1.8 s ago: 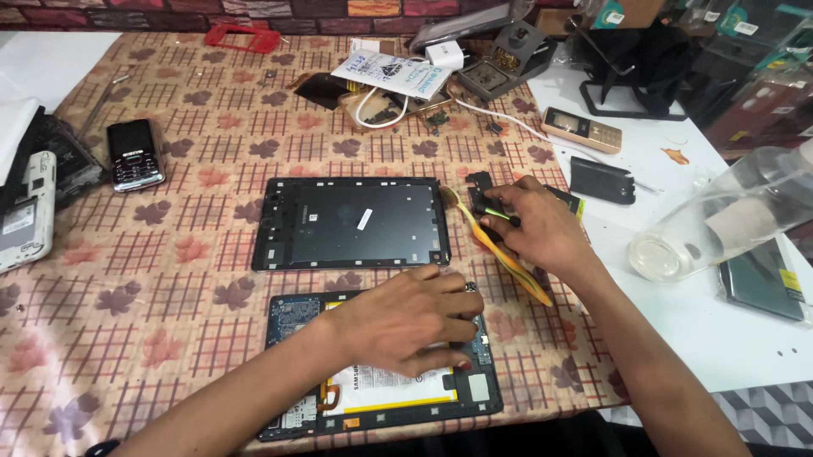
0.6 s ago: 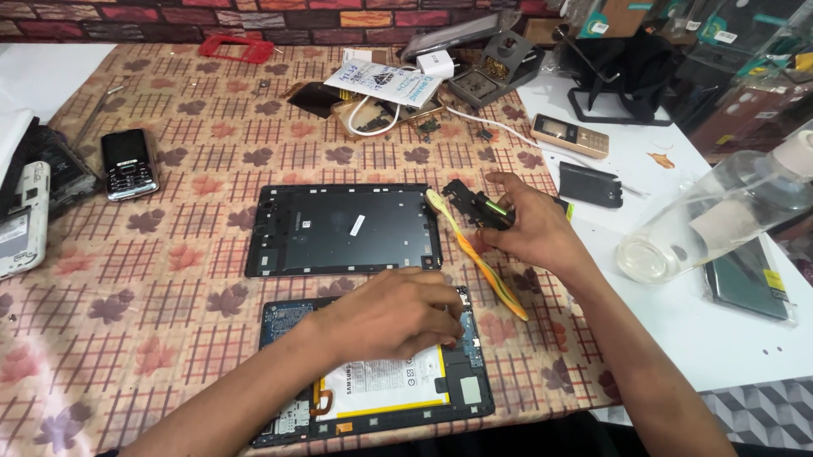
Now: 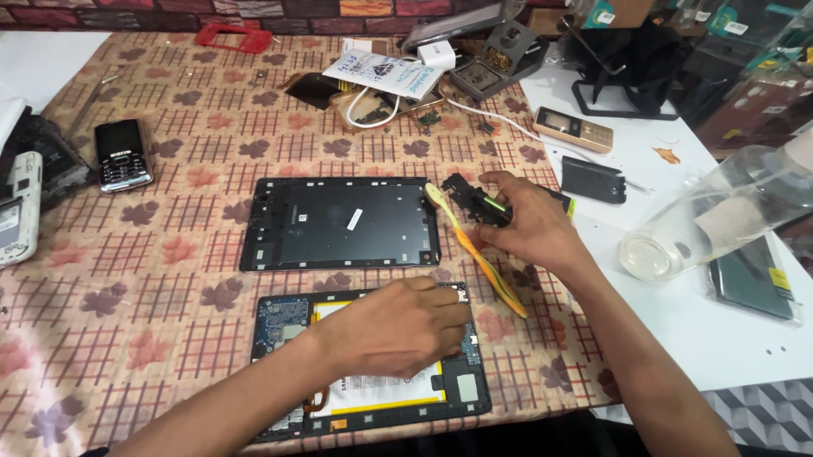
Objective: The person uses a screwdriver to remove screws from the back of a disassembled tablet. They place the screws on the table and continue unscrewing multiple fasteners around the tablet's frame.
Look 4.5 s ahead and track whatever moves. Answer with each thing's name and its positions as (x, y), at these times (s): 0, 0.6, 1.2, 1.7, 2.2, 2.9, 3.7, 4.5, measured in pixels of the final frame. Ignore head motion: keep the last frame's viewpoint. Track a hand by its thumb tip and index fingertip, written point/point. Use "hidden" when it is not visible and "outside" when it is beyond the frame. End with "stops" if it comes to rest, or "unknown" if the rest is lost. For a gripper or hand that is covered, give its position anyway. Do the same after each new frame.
black and green screwdriver: (494, 204) (494, 205) (493, 205) (479, 269) (467, 285) stops
left hand: (452, 355)/(431, 342) (453, 347)/(453, 334) (432, 343)/(446, 329) (429, 346)/(439, 330) (431, 344)/(435, 325) (434, 347)/(424, 330) stops
right hand: (474, 237)/(488, 178) (478, 235)/(487, 178) (479, 214)/(471, 182) (466, 306)/(463, 307) (462, 324)/(462, 324) (450, 330)/(456, 324) (449, 333)/(459, 326) (449, 331)/(462, 327)

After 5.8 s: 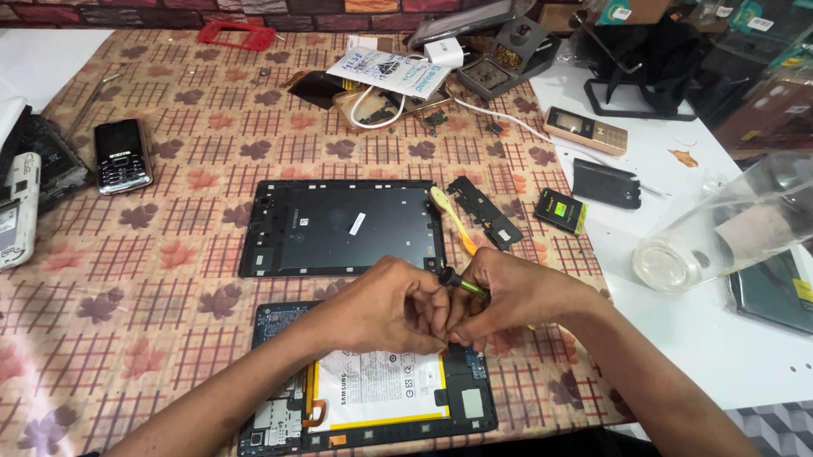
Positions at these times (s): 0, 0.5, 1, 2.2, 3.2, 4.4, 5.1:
black and green screwdriver: (469, 286) (472, 287) (505, 225) (499, 228) stops
left hand: (439, 351)/(431, 335) (438, 352)/(432, 338) (450, 344)/(456, 333) (456, 351)/(460, 336) (460, 366)/(450, 344) (459, 383)/(443, 348) (461, 381)/(436, 353)
right hand: (457, 339)/(466, 335) (457, 339)/(471, 335) (496, 257)/(474, 230) (522, 244)/(496, 196) stops

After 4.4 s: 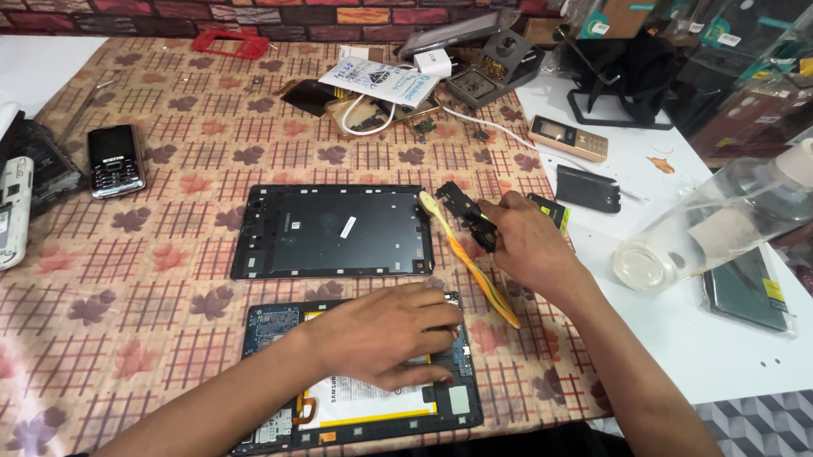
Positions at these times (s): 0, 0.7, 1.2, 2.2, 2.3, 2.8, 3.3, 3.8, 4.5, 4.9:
black and green screwdriver: (483, 232) (481, 231) (481, 231) (485, 234) (487, 229) (492, 220) (489, 214) (471, 293) (478, 281) (475, 282)
narrow black plastic speaker cover: (459, 204) (459, 204) (459, 204) (452, 199) (453, 199) (454, 211) (432, 221) (417, 351) (435, 378) (446, 370)
yellow and orange toothbrush: (467, 260) (467, 260) (467, 260) (467, 261) (469, 259) (464, 262) (450, 273) (434, 282) (382, 309) (382, 309)
left hand: (444, 381)/(429, 348) (446, 380)/(423, 353) (455, 419)/(425, 366) (432, 302)/(441, 290) (417, 276)/(426, 264) (396, 261)/(406, 245) (399, 254)/(392, 176) (414, 280)/(399, 233) (428, 300)/(423, 289) (429, 308)/(425, 296)
right hand: (504, 246)/(480, 201) (502, 244)/(480, 201) (498, 244)/(483, 198) (456, 242)/(455, 223) (463, 236)/(460, 217) (474, 236)/(486, 185) (473, 213)/(468, 170) (458, 340)/(411, 241) (457, 337)/(436, 297) (461, 335)/(442, 295)

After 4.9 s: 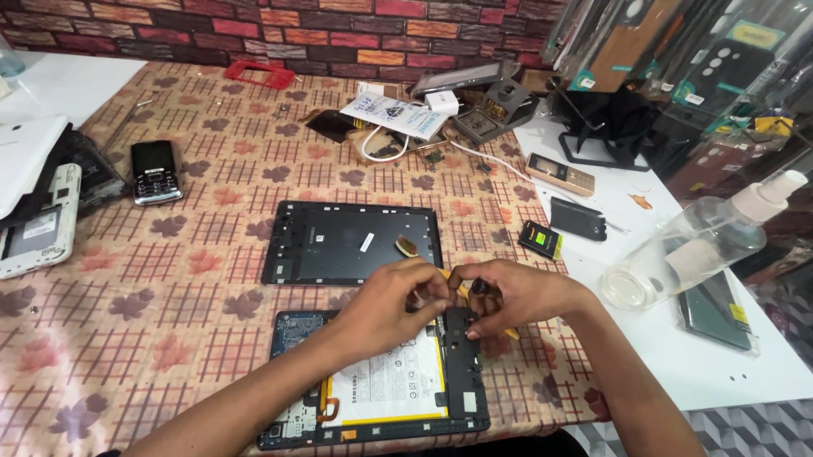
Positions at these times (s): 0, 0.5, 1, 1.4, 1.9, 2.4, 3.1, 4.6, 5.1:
black and green screwdriver: (484, 292) (481, 290) (502, 238) (483, 239) (499, 219) (457, 277) (463, 290) (373, 217) (373, 219)
narrow black plastic speaker cover: (464, 362) (464, 374) (471, 389) (468, 389) (457, 365) (451, 349) stops
opened tablet with exposed white battery: (375, 377) (375, 377) (380, 377) (377, 373) (368, 355) stops
left hand: (447, 311)/(443, 301) (460, 358)/(442, 326) (453, 434)/(454, 371) (437, 425)/(457, 365) (443, 407)/(441, 339) (432, 342)/(426, 318) (435, 356)/(432, 285) (322, 263)/(337, 256) (323, 267)/(336, 256)
right hand: (472, 337)/(454, 304) (474, 333)/(453, 306) (490, 254)/(483, 215) (495, 256)/(478, 215) (499, 210)/(510, 166) (467, 267)/(479, 234) (445, 319)/(479, 275) (363, 245)/(391, 185) (365, 246)/(392, 183)

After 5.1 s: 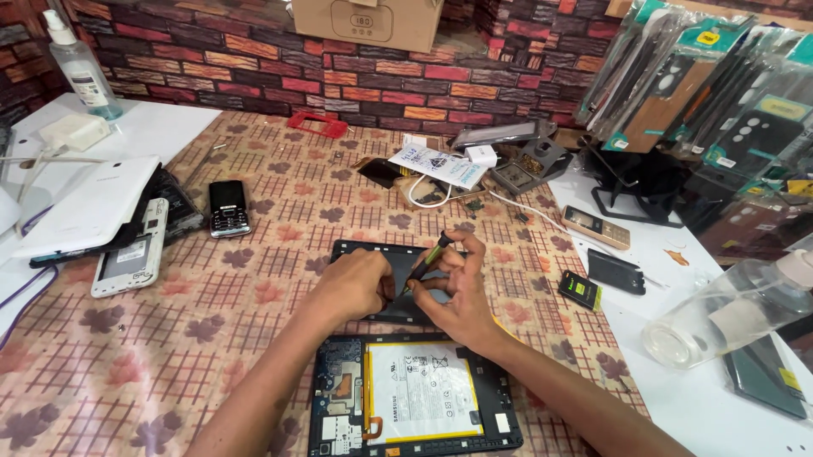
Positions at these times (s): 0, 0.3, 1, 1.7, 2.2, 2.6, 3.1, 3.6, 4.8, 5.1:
black and green screwdriver: (427, 263) (465, 262) (511, 275) (506, 283) (504, 284) (505, 284) (490, 291) (497, 291) (497, 292) (504, 290)
left hand: (374, 304)/(386, 294) (394, 313)/(396, 304) (468, 396)/(477, 377) (466, 391)/(476, 375) (466, 390)/(476, 375) (466, 392)/(473, 375) (464, 391)/(471, 377) (461, 392)/(478, 373) (472, 398)/(481, 377) (499, 448)/(471, 422)
right hand: (416, 287)/(447, 232) (449, 285)/(491, 231) (498, 300)/(535, 240) (492, 305)/(526, 247) (492, 306)/(524, 248) (492, 310)/(521, 254) (497, 313)/(507, 279) (490, 307)/(508, 274) (498, 300)/(514, 272) (484, 298)/(515, 268)

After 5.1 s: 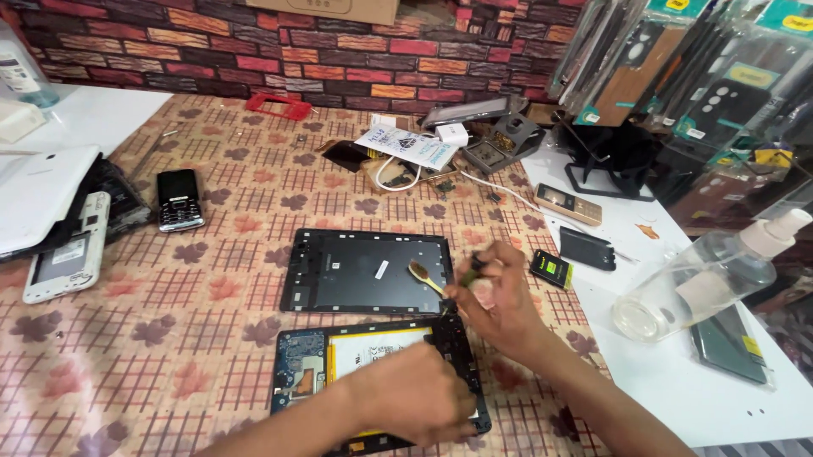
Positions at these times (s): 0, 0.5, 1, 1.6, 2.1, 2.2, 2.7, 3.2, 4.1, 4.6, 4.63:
black and green screwdriver: (469, 274) (459, 276) (420, 233) (348, 249) (359, 249) (377, 240) (505, 279) (490, 303) stops
left hand: (467, 435)/(439, 411) (464, 443)/(444, 424) (455, 443)/(446, 426) (453, 441)/(446, 430) (450, 444)/(446, 429) (463, 442)/(438, 429) (447, 358)/(441, 344) (445, 364)/(454, 356) stops
right hand: (450, 284)/(480, 251) (452, 299)/(472, 262) (412, 264)/(444, 200) (341, 276)/(365, 214) (352, 272)/(376, 212) (365, 267)/(397, 206) (492, 296)/(532, 239) (481, 324)/(509, 260) stops

